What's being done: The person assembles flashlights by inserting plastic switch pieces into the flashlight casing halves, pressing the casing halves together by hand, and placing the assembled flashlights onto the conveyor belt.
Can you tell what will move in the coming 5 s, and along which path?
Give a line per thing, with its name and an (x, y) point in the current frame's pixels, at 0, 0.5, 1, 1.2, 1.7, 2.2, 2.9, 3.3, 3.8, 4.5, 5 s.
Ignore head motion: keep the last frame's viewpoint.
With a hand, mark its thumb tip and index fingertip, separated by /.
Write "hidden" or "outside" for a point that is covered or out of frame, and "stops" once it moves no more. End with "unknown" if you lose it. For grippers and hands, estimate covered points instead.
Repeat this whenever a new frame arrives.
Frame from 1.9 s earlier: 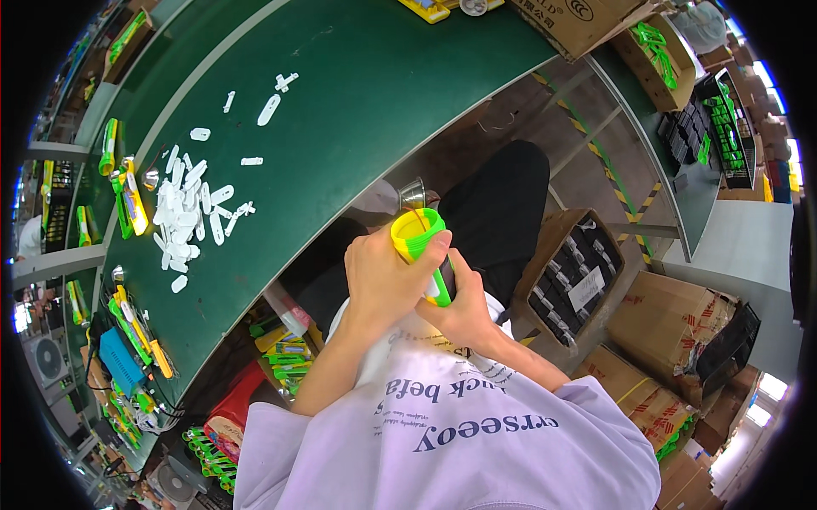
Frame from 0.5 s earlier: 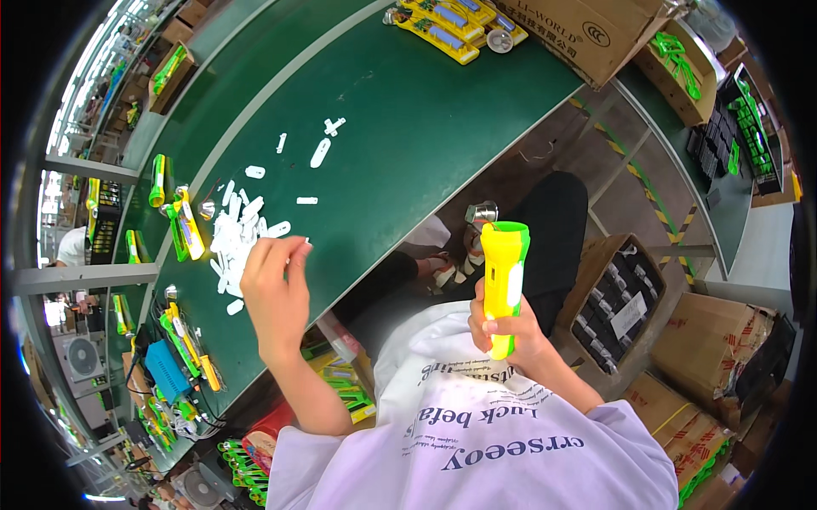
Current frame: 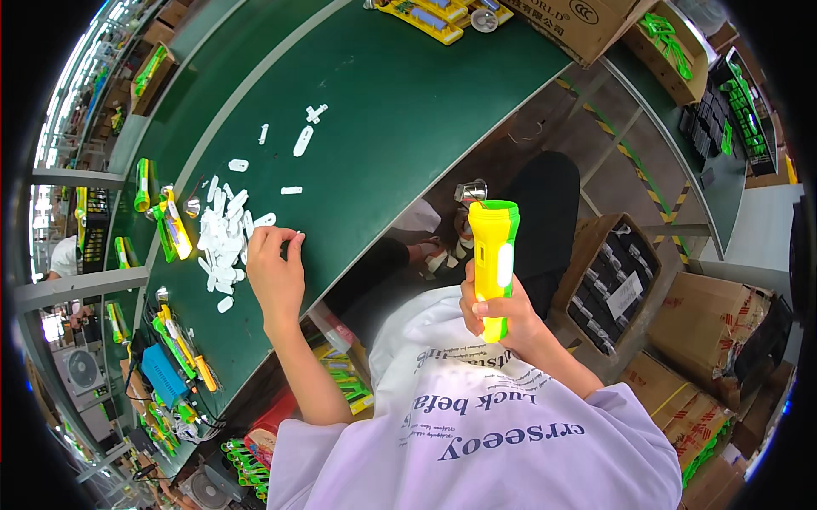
green and yellow flashlight: (494, 268) (493, 270) (493, 275) (497, 278) (491, 279) (476, 286) (473, 290) (474, 293) (474, 296) (463, 292) (419, 325)
small white switch button: (300, 233) (301, 248) (467, 270) (483, 272) (479, 269) hidden hidden hidden hidden hidden hidden
left hand: (296, 235)/(291, 237) (306, 250)/(300, 244) (468, 280)/(455, 270) (483, 284)/(474, 274) (482, 281)/(463, 239) (467, 268)/(452, 226) (467, 280)/(447, 237) (471, 285)/(448, 245) (473, 284)/(449, 245) (439, 302)/(396, 234) (409, 336)/(390, 288)
right hand: (477, 311)/(468, 277) (479, 313)/(466, 279) (507, 324)/(473, 294) (510, 327)/(477, 297) (491, 330)/(468, 304) (464, 325)/(462, 310) (466, 329)/(459, 313) (473, 334)/(461, 316) (472, 334)/(459, 317) (468, 344)/(456, 316) (434, 364)/(422, 328)

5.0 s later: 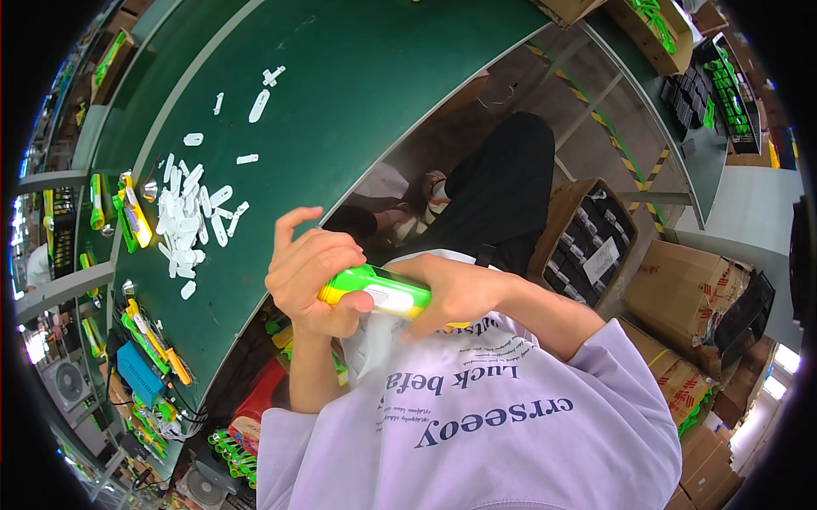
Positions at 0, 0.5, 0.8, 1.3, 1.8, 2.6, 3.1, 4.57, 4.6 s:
green and yellow flashlight: (389, 296) (350, 191) (183, 108) (125, 117) (124, 131) (113, 152) stops
green and yellow flashlight casing: hidden outside outside outside outside outside outside (352, 130) (358, 131)
left hand: (378, 308)/(355, 256) (345, 232)/(317, 192) (210, 129)/(218, 136) (138, 113)/(135, 138) (135, 123)/(122, 126) outside outside (305, 148)/(305, 120) (308, 148)/(307, 120)
right hand: (408, 337)/(393, 298) (391, 162)/(371, 142) (369, 74)/(371, 45) (352, 81)/(358, 52) unknown

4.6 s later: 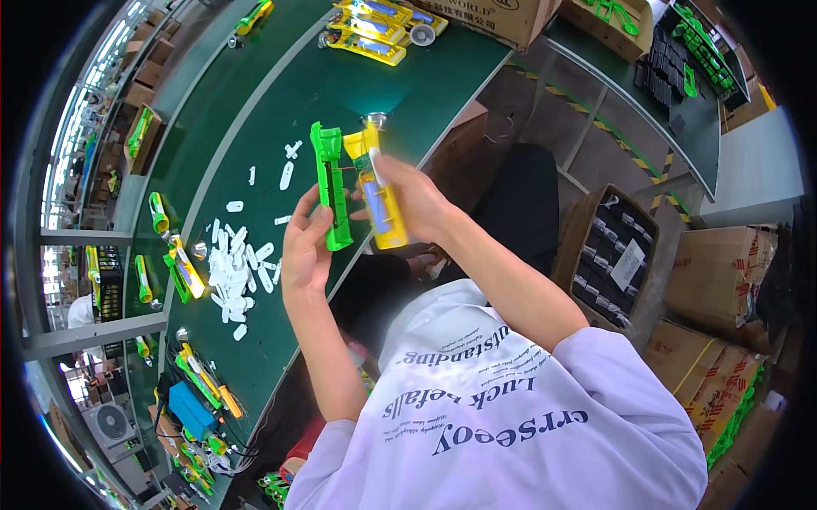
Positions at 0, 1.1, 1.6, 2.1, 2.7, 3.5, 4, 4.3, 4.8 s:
green and yellow flashlight casing: (357, 186) (361, 191) (341, 160) (346, 161) (350, 159) stops
small white plastic strip: (282, 219) (282, 219) (282, 219) (282, 219) (311, 215) (339, 228) (346, 230) (386, 223) (400, 214)
left hand: (327, 204)/(324, 182) (365, 209)/(352, 187) (305, 200)/(301, 188) (283, 225)/(279, 207) (312, 222)/(308, 217) (340, 234)/(335, 228) (338, 240)/(338, 234) (374, 234)/(372, 226) (385, 229)/(392, 218)
right hand: (377, 152)/(358, 168) (393, 154)/(367, 171) (387, 123)/(362, 135) (386, 125)/(359, 138) stops

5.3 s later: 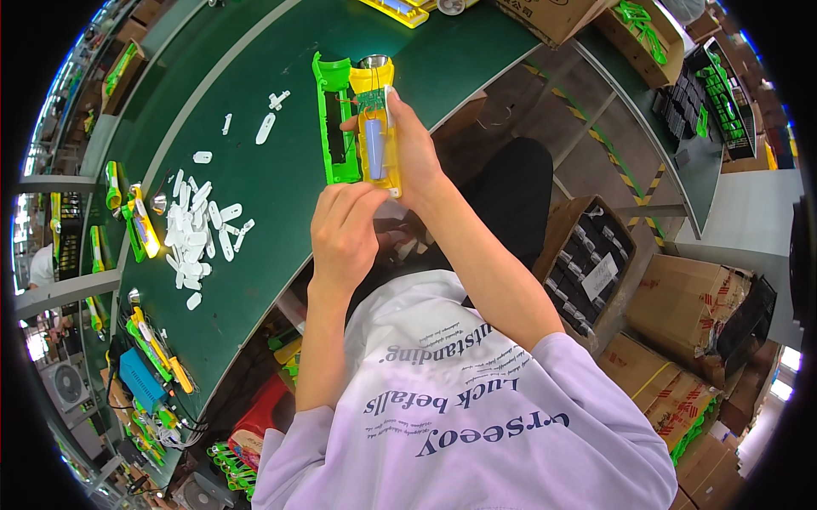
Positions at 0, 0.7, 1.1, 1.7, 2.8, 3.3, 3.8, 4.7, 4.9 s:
green and yellow flashlight casing: (360, 124) (360, 125) (363, 124) (365, 166) (360, 176) (368, 177) (370, 179) (408, 225) (423, 233)
left hand: (370, 205)/(381, 194) (392, 213)/(389, 197) (384, 214)/(367, 197) (341, 185)/(342, 157) (351, 213)/(330, 172) (384, 213)/(342, 170) (385, 220)/(343, 171) (391, 245)/(390, 215) (401, 268)/(415, 227)
right hand: (395, 92)/(358, 103) (393, 94)/(358, 105) (395, 91)/(360, 100) (393, 125)/(355, 143) (376, 139)/(358, 140) (365, 147)/(360, 135) (372, 155)/(362, 140) (417, 258)/(387, 201) (401, 269)/(404, 219)

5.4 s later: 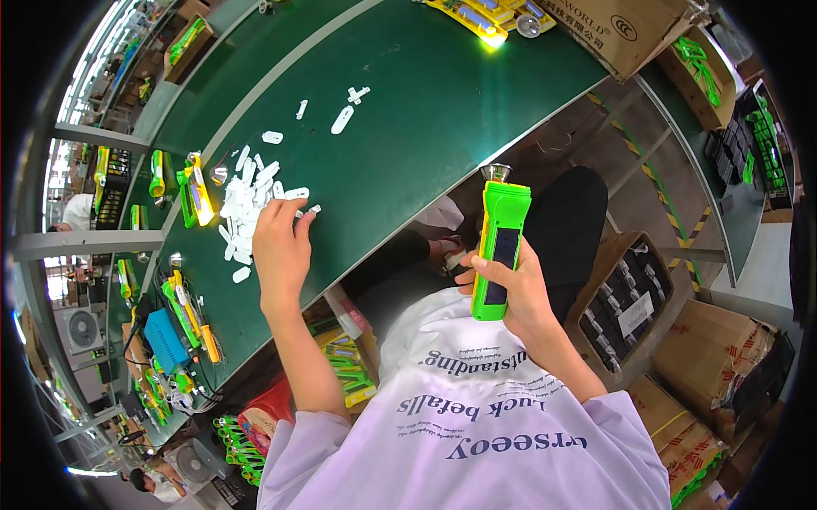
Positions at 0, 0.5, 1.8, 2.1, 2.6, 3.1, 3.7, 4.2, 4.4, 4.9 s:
green and yellow flashlight casing: (498, 251) (504, 254) (501, 252) (493, 252) (495, 253) (495, 258) (499, 254) (488, 253) (484, 254) (482, 261)
white oval plastic cover: hidden hidden (352, 224) (344, 226) (372, 228) (471, 246) (482, 245) (473, 255) hidden hidden
small white switch button: (314, 209) (321, 195) (324, 183) stops
left hand: (308, 215)/(304, 205) (323, 201)/(317, 185) (341, 234)/(339, 226) (342, 238)/(343, 213) (368, 243)/(377, 221) (471, 261)/(462, 231) (479, 255)/(477, 254) (496, 248)/(477, 245) (497, 247)/(478, 233) (508, 261)/(481, 238)
right hand: (472, 265)/(486, 241) (480, 272)/(487, 247) (472, 280)/(486, 250) (466, 283)/(476, 246) (469, 288)/(478, 248) (472, 297)/(472, 242) (477, 290)/(481, 231) (460, 290)/(481, 261) (459, 295)/(482, 265) (459, 299)/(483, 268)

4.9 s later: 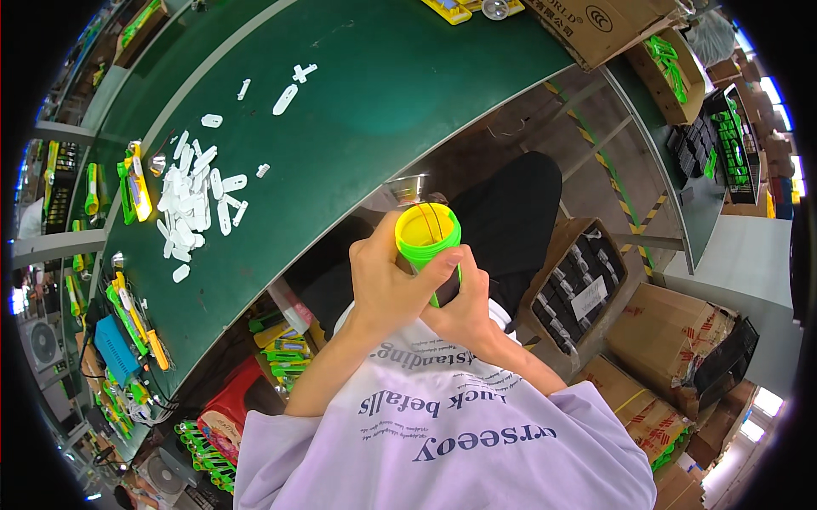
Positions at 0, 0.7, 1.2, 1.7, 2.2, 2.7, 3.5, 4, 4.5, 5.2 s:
green and yellow flashlight casing: (433, 251) (429, 251) (457, 249) (470, 253) (482, 262) (464, 265) (457, 273) (459, 273) (454, 270) (320, 187)
white oval plastic cover: hidden hidden (453, 263) (487, 245) (500, 263) (476, 271) (466, 271) (470, 271) (464, 264) hidden
small white switch button: (262, 170) (262, 170) (262, 170) (347, 200) (473, 251) hidden hidden hidden hidden hidden
left hand: (463, 253)/(431, 227) (462, 253)/(425, 226) (409, 230)/(392, 214) (293, 170)/(288, 171) (472, 259)/(465, 248) (457, 254)/(460, 213) (455, 244)/(454, 211) (452, 244)/(455, 215) (443, 240)/(447, 215) (303, 248)/(288, 203)
right hand: (408, 292)/(433, 259) (408, 291)/(431, 253) (419, 279)/(442, 245) (467, 292)/(440, 257) (475, 317)/(441, 273) (435, 318)/(429, 283) (429, 317)/(423, 285) (431, 311)/(430, 290) (429, 306)/(428, 286) (387, 110)/(406, 97)

